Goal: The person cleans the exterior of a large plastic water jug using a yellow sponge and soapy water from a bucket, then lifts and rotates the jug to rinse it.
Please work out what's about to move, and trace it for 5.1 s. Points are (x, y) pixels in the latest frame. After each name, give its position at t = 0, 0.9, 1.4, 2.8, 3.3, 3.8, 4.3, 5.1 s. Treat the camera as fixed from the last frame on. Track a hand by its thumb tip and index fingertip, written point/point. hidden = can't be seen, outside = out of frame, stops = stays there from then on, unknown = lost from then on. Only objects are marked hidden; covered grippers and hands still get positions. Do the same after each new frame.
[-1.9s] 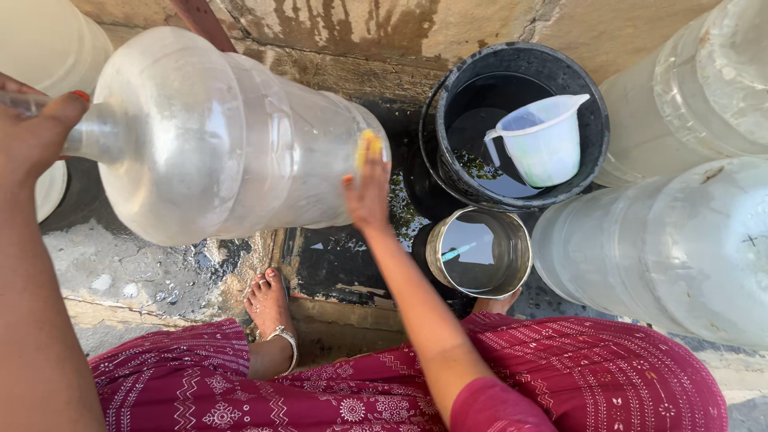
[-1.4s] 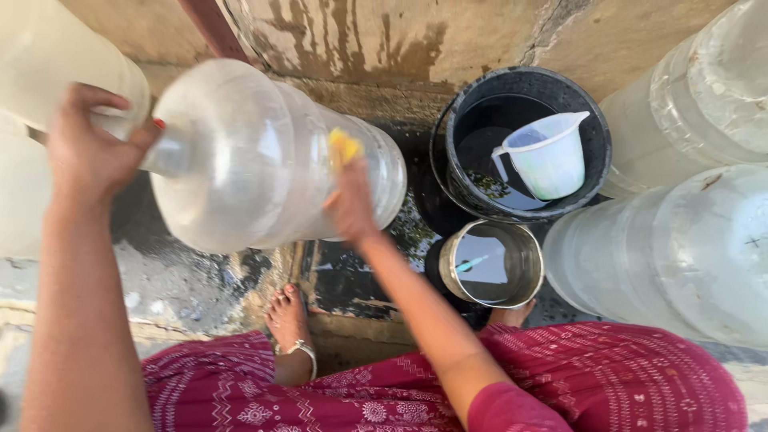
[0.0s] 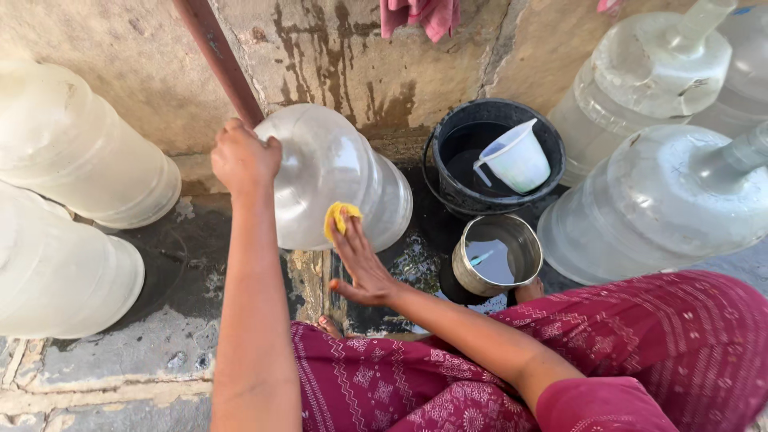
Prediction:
large clear plastic water jug: (326, 180) (333, 208) (317, 220) (311, 210) (311, 208) (314, 201) (312, 205) (318, 213)
yellow sponge: (342, 218) (360, 170) (345, 190) (360, 187) (393, 202) (408, 189) (409, 209) (331, 158)
left hand: (272, 141)/(245, 136) (291, 198)/(257, 194) (239, 200)/(216, 203) (218, 207)/(201, 210) (215, 201)/(194, 200) (226, 195)/(208, 197) (218, 198)/(201, 203) (236, 198)/(216, 199)
right hand: (333, 276)/(340, 218) (351, 215)/(350, 169) (335, 222)/(344, 183) (351, 221)/(359, 191) (371, 213)/(390, 199) (410, 189)/(402, 191) (428, 192)/(397, 196) (342, 153)/(332, 156)

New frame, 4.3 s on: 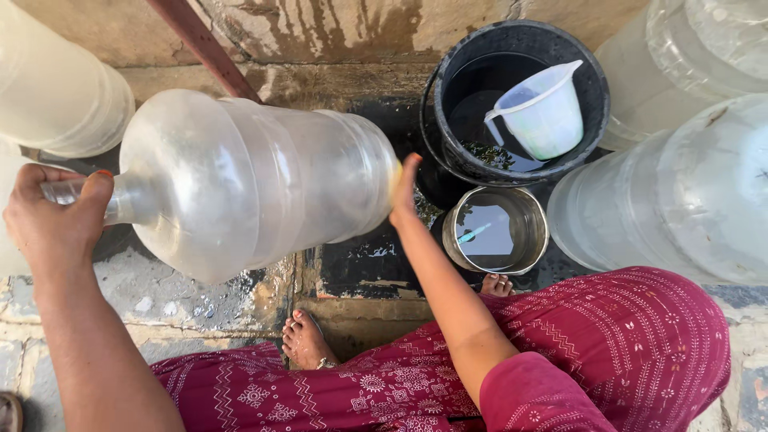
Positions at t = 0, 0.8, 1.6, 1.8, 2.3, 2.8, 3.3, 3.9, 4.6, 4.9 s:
large clear plastic water jug: (252, 184) (249, 207) (245, 213) (249, 223) (255, 212) (238, 206) (244, 210) (255, 208) (260, 197) (251, 181)
yellow sponge: (395, 178) (274, 120) (210, 251) (205, 159) (223, 243) (227, 225) (272, 137) (307, 133) (368, 144) (382, 177)
left hand: (99, 184)/(75, 190) (117, 191)/(87, 191) (123, 180)/(91, 185) (163, 184)/(124, 180) (162, 163)/(125, 171) (130, 161)/(94, 161) (132, 180)/(103, 174) (129, 186)/(107, 180) (112, 176)/(99, 177) (102, 167)/(91, 168)
right hand: (419, 160)/(382, 157) (285, 118)/(280, 113) (224, 334)/(199, 256) (239, 289)/(202, 173) (219, 309)/(194, 255) (213, 327)/(226, 232) (288, 179)/(289, 125) (318, 145)/(320, 122) (371, 148)/(371, 137) (366, 209)/(386, 175)

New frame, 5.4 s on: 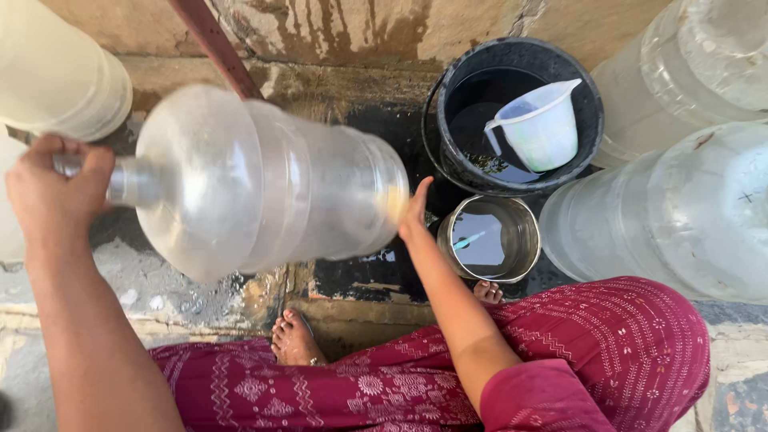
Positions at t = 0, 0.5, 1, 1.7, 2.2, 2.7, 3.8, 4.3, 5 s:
large clear plastic water jug: (264, 184) (259, 194) (261, 206) (264, 188) (273, 193) (267, 186) (234, 226) (234, 213) (239, 200)
yellow sponge: (395, 204) (286, 154) (391, 218) (383, 153) (375, 150) (312, 138) (351, 198) (338, 154) (355, 160)
left hand: (98, 157)/(85, 157) (85, 174)/(63, 181) (84, 191)/(71, 192) (110, 168)/(93, 166) (123, 156)/(111, 154) (111, 168)/(102, 166) (318, 188)/(305, 165) (310, 171)/(301, 153) (312, 153)/(305, 139)
right hand: (433, 182)/(385, 186) (292, 216)/(288, 162) (421, 181)/(381, 197) (393, 146)/(372, 145) (389, 140)/(371, 146) (318, 195)/(317, 141) (320, 213)/(357, 186) (343, 181)/(339, 155) (374, 179)/(336, 177)

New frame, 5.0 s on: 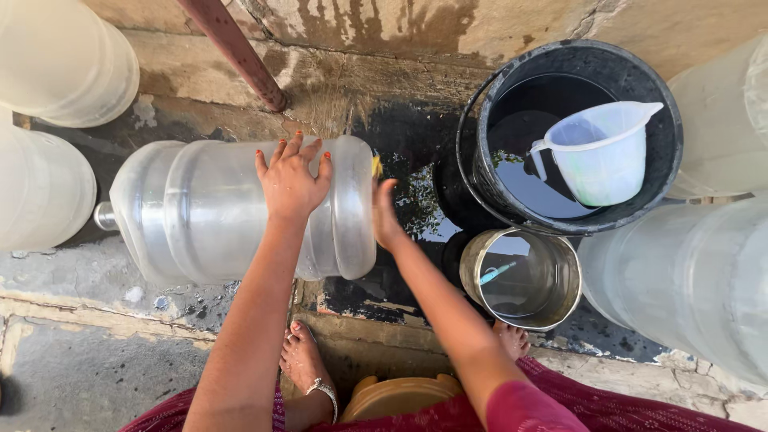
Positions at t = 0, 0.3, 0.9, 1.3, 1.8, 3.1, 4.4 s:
large clear plastic water jug: (242, 211) (244, 211) (239, 207) (241, 210) (241, 208) (329, 249) (313, 247)
yellow sponge: (376, 166) (377, 189) (378, 230) (344, 137) (338, 145) (388, 184) (292, 204)
left hand: (325, 160)/(319, 143) (325, 160)/(319, 142) (325, 155)/(317, 139) (323, 156)/(321, 143) (315, 141)/(316, 141) (248, 241)/(223, 218) (222, 242)/(208, 219)
right hand: (395, 189)/(354, 182) (394, 206)/(363, 201) (392, 223)/(367, 221) (357, 127)/(340, 131) (347, 175)/(337, 157) (332, 204)/(369, 173) (304, 224)/(300, 194)

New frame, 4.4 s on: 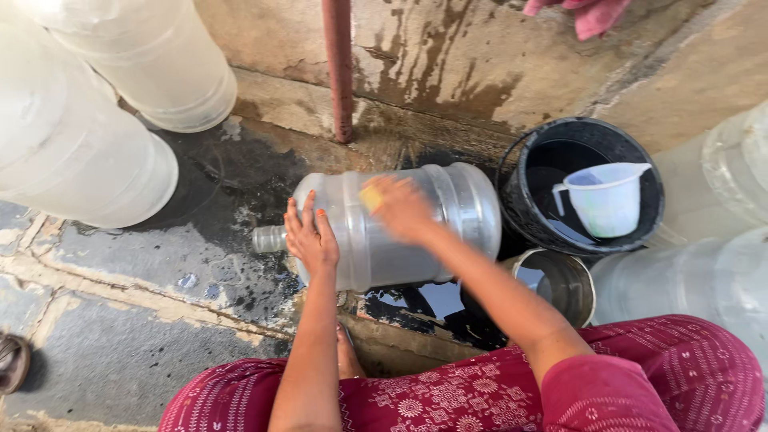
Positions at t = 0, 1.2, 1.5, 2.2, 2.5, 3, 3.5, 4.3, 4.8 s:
yellow sponge: (372, 196) (489, 186) (352, 234) (428, 162) (393, 169) (334, 181) (394, 236) (425, 187) (457, 201)
left hand: (320, 214)/(311, 194) (321, 214)/(294, 221) (313, 211)/(291, 210) (302, 206)/(299, 205) (293, 208)/(299, 203) (289, 210)/(298, 204) (309, 209)/(296, 199) (332, 214)/(302, 198) (330, 205)/(303, 191)
right hand: (381, 211)/(377, 190) (476, 187)/(505, 177) (345, 270)/(358, 218) (403, 167)/(436, 147) (310, 182)/(320, 171) (326, 192)/(335, 170) (397, 274)/(401, 227) (403, 224)/(420, 200) (446, 226)/(466, 195)

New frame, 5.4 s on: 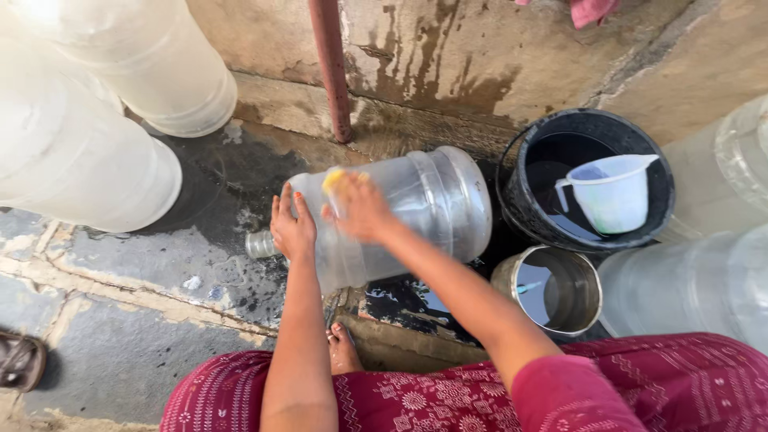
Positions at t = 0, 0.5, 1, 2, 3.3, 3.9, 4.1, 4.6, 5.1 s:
yellow sponge: (340, 181) (329, 168) (405, 175) (490, 185) (363, 162) (450, 170) (354, 228) (497, 210) (420, 188)
left hand: (304, 193)/(288, 183) (294, 193)/(287, 182) (295, 194)/(288, 184) (315, 209)/(277, 216) (317, 192)/(284, 191) (314, 187)/(286, 186) (314, 186)/(286, 185) (291, 218)/(282, 215) (306, 201)/(279, 205)
right hand: (324, 212)/(341, 179) (314, 179)/(318, 166) (378, 202)/(411, 169) (461, 183)/(493, 184) (335, 167)/(339, 161) (407, 196)/(437, 170) (344, 278)/(350, 230) (472, 209)/(490, 200) (383, 232)/(407, 193)

